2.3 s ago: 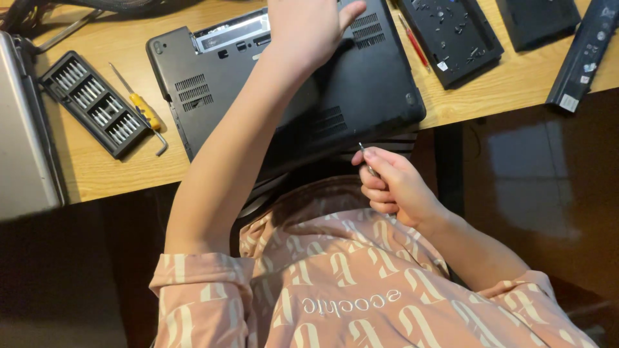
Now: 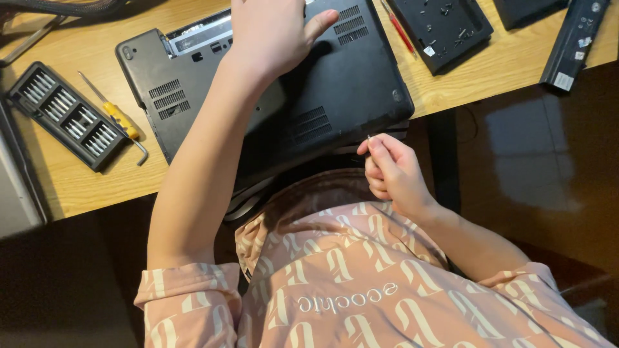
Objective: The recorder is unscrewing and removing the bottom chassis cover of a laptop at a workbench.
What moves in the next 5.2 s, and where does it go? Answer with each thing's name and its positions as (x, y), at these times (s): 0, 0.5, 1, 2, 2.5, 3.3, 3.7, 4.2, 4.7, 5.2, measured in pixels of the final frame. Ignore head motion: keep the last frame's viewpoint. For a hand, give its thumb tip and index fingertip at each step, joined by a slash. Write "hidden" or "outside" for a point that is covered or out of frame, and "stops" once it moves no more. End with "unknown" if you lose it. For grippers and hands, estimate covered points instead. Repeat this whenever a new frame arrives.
black laptop bottom cover: hidden (267, 87) (267, 87) (267, 89) (266, 94) (231, 106) (231, 103) (234, 106) (232, 103) (233, 101)
black laptop: (269, 89) (269, 89) (269, 89) (269, 89) (266, 94) (230, 104) stops
silver precision screwdriver: (374, 153) (379, 153) (383, 150) (386, 148) (386, 154) (439, 166) (406, 133) (398, 136) (402, 145) (398, 154)
right hand: (373, 143)/(365, 155) (378, 140)/(369, 151) (380, 137)/(369, 147) (385, 138)/(373, 146) (384, 143)/(370, 149) (422, 164)/(411, 152) (398, 135)/(395, 122) (395, 139)/(390, 128) (398, 150)/(398, 142) (395, 159)/(396, 151)

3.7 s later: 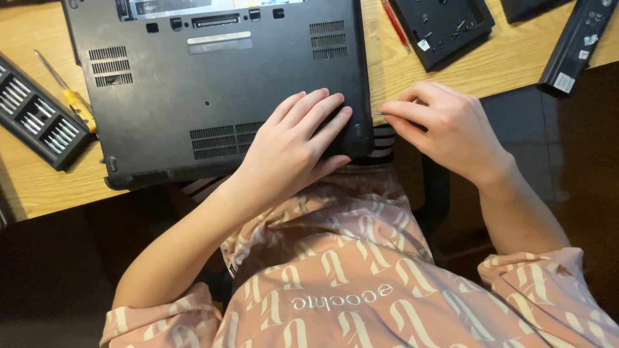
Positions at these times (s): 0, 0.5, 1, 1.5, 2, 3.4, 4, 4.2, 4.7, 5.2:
black laptop bottom cover: (222, 81) (225, 85) (224, 82) (225, 81) (227, 79) (233, 93) (232, 93) (235, 92) (239, 81) (240, 77)
black laptop: (222, 81) (225, 85) (223, 83) (225, 82) (227, 79) (234, 92) (232, 95) (235, 94) (238, 84) (236, 82)
silver precision screwdriver: (399, 118) (391, 121) (395, 131) (391, 140) (395, 138) (392, 92) (379, 62) (381, 59) (385, 66) (384, 75)
left hand: (343, 161)/(346, 109) (356, 161)/(366, 102) (356, 162)/(373, 110) (354, 164)/(373, 117) (358, 162)/(376, 119) (357, 180)/(370, 135) (354, 190)/(366, 141) (355, 188)/(366, 138) (351, 189)/(360, 145) (352, 188)/(356, 151)
right hand: (391, 120)/(387, 107) (387, 125)/(382, 113) (390, 136)/(391, 128) (387, 145)/(388, 136) (391, 147)/(389, 135) (391, 93)/(392, 82) (378, 65)/(376, 51) (375, 64)/(374, 52) (378, 69)/(378, 59) (381, 78)/(381, 66)

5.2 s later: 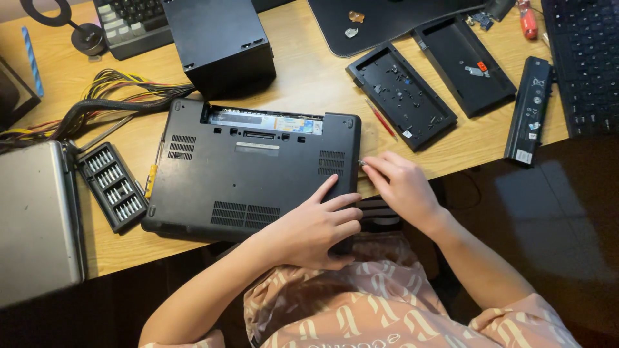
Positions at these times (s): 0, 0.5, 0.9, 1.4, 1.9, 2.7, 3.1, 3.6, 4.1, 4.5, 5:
black laptop bottom cover: (251, 174) (252, 175) (248, 174) (249, 175) (251, 177) (252, 180) (247, 180) (255, 174) (263, 162) (267, 154) (267, 157)
black laptop: (251, 176) (252, 177) (248, 176) (249, 177) (251, 180) (251, 182) (246, 183) (251, 178) (260, 166) (266, 158) (265, 160)
silver precision screwdriver: (369, 167) (367, 162) (365, 158) (364, 157) (366, 147) (362, 142) (363, 135) (354, 137) (351, 105) hidden hidden
left hand: (346, 266)/(348, 231) (347, 262)/(349, 231) (347, 259)/(349, 230) (349, 260)/(349, 231) (359, 217)/(354, 197) (346, 121)/(344, 114) (340, 117)/(340, 111) (204, 94)/(180, 95) (200, 109)/(167, 108) (194, 109)/(171, 106) (185, 103)/(169, 107)
right hand: (367, 169)/(366, 160) (367, 164)/(368, 158) (364, 160)/(364, 151) (370, 164)/(363, 151) (367, 152)/(365, 143) (359, 143)/(362, 140) (363, 140)/(366, 135) (335, 142)/(352, 109) (335, 108)/(348, 87) (318, 84)/(333, 63) (306, 93)/(328, 71)

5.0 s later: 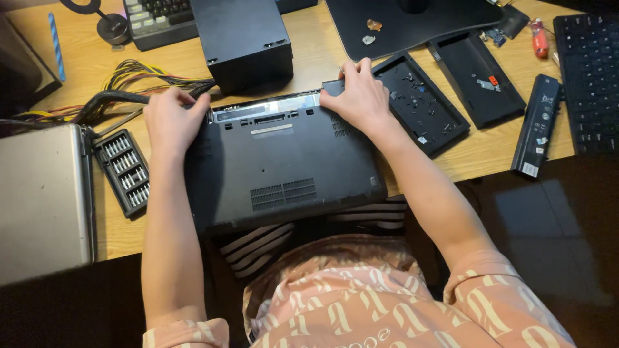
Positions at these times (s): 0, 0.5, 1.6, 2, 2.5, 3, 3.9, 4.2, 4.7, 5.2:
black laptop bottom cover: (279, 157) (278, 156) (278, 160) (298, 167) (435, 99) (416, 145) (302, 169) (356, 165) (383, 155) (350, 143)
black laptop: (279, 159) (279, 161) hidden hidden (262, 167) stops
silver precision screwdriver: hidden hidden hidden hidden hidden (581, 235) (417, 184) (449, 157) (473, 190) (504, 232)
left hand: (202, 99)/(185, 102) (203, 134)/(161, 113) (178, 195)/(184, 165) (187, 207)/(184, 183) (303, 153)/(297, 128) (286, 137)/(275, 109) (297, 129)/(317, 117) (308, 137)/(342, 124) (312, 147)/(332, 146) (248, 154)/(268, 149)
right hand: (322, 96)/(344, 77) (323, 92)/(346, 76) (373, 107)/(383, 82) (420, 162)/(413, 128) (538, 180)/(556, 155) (529, 224)/(533, 193) (394, 175)/(393, 184) (417, 154)/(406, 159) (498, 156)/(464, 157) (465, 227)/(458, 224)

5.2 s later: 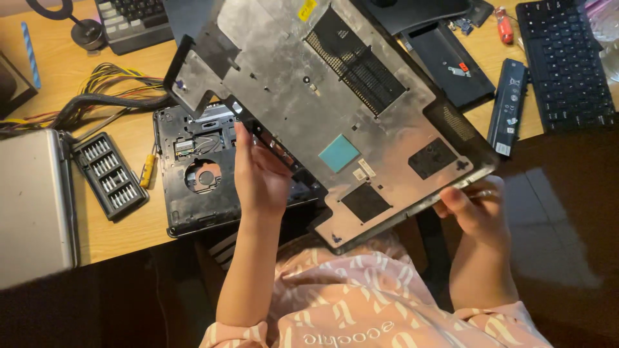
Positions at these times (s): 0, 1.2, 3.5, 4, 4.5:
black laptop bottom cover: (334, 111) (383, 97) (526, 41) (526, 41) hidden
black laptop: (253, 162) (253, 162) (253, 162) (255, 132) (250, 132)
silver precision screwdriver: (484, 194) hidden hidden (371, 178) (387, 174)
left hand: (236, 128)/(256, 123) (337, 133)/(347, 122) (176, 189)/(170, 175) (191, 197)/(175, 178) (187, 197)/(174, 176)
right hand: (447, 192)/(442, 190) (506, 148)/(489, 131) unknown

